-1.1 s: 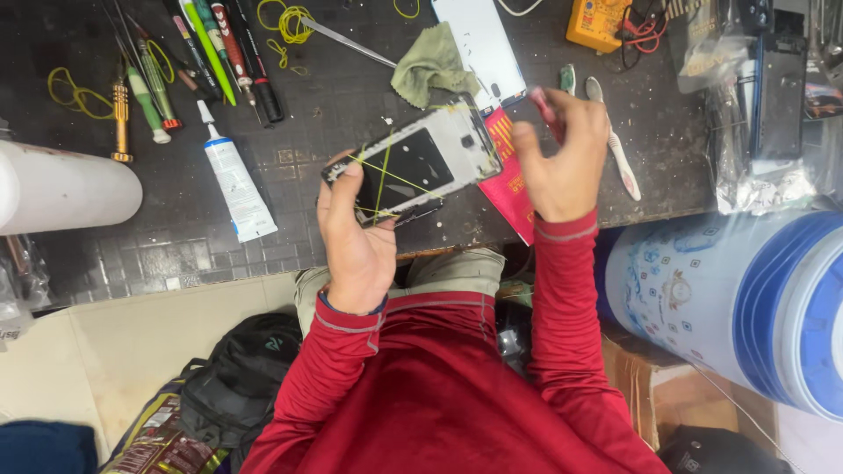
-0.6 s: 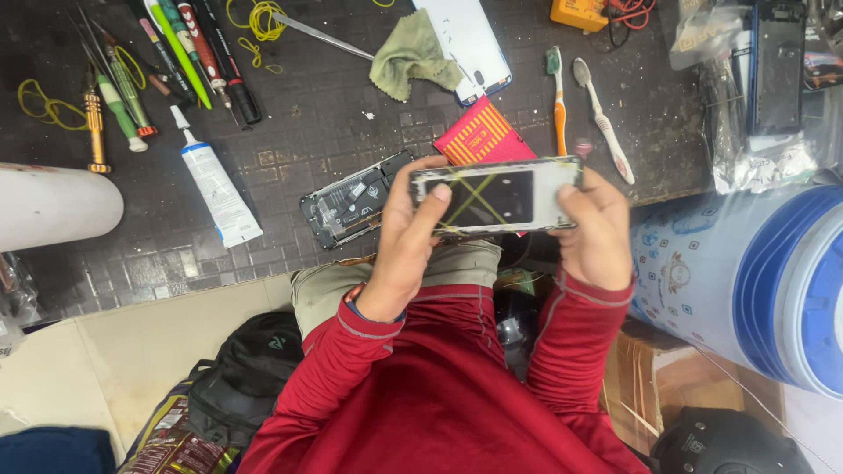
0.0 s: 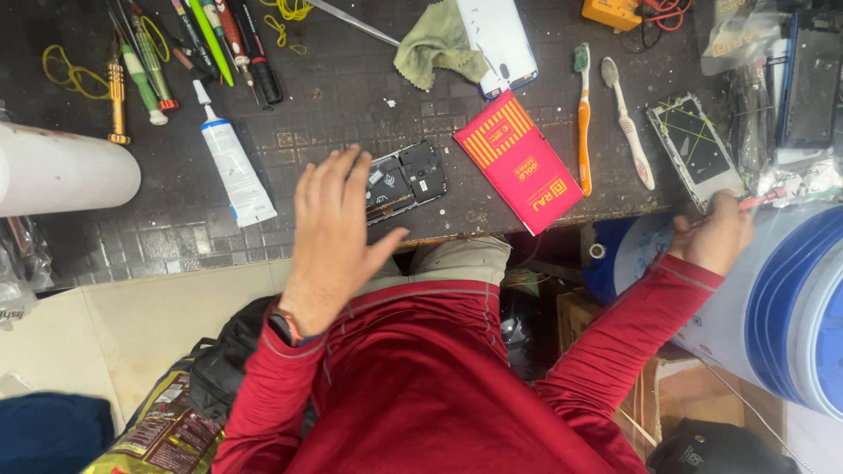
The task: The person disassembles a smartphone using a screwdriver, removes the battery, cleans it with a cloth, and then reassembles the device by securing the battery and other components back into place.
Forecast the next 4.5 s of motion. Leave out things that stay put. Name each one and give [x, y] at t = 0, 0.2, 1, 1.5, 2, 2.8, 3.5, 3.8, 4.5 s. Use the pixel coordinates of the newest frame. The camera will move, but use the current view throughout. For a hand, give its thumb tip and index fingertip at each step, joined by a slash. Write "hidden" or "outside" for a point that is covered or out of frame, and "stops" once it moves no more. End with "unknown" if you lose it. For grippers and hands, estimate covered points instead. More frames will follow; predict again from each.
opened black smartphone: [385, 187] [388, 186] [390, 192] [367, 177] [433, 166] [424, 177] [427, 169] [429, 185] [429, 185]
flat red box with yellow stripes: [518, 162] [518, 162] [518, 162] [430, 193] [432, 184] stops
pink precision screwdriver: [756, 200] [744, 197] [627, 164] [447, 159] [608, 147] outside [551, 89] [557, 185] [549, 261]
left hand: [401, 233]/[368, 159] [382, 232]/[369, 155] [385, 232]/[371, 163] [366, 216]/[345, 147] [428, 202]/[431, 130] [418, 211]/[426, 144] [430, 167]/[417, 132] [462, 206]/[469, 186] [426, 208]/[458, 204]
right hand: [725, 193]/[726, 192] [731, 175]/[734, 180] [591, 189]/[635, 171] [450, 202]/[457, 148] [583, 165]/[603, 145] outside [531, 94]/[564, 63] [530, 188]/[570, 168] [513, 255]/[665, 274]

